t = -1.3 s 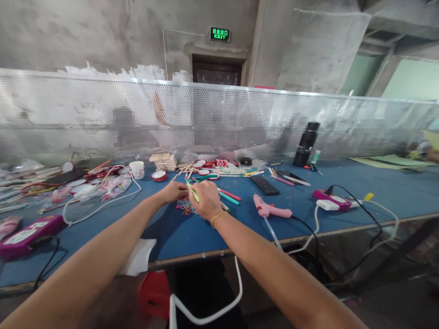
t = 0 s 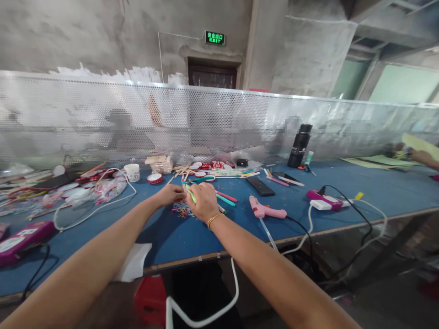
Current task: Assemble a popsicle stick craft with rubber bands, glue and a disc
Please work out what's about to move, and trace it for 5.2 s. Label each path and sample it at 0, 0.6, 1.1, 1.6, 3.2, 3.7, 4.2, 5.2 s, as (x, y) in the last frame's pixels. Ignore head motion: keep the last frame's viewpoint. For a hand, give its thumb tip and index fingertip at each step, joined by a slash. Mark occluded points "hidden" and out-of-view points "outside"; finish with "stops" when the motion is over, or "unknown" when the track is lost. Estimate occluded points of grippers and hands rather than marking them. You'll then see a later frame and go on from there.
light green marker: (192, 195) (191, 197) (193, 195) (190, 195) (225, 206) stops
right hand: (189, 193)/(191, 193) (187, 195)/(189, 194) (189, 194)/(191, 193) (188, 194)/(190, 194) (227, 189)/(227, 191) (245, 171)/(244, 171) (224, 161)/(222, 158) (223, 198)/(223, 199)

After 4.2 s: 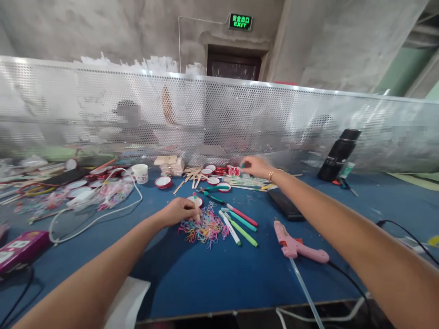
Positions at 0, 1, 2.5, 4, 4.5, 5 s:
light green marker: (244, 233) (244, 233) (191, 203) (207, 217) stops
popsicle stick with colored tip: (196, 205) (196, 207) (188, 199) (197, 207) stops
right hand: (243, 170)/(241, 166) (242, 222)/(241, 221) (190, 205)/(190, 196) (202, 211)/(201, 212) stops

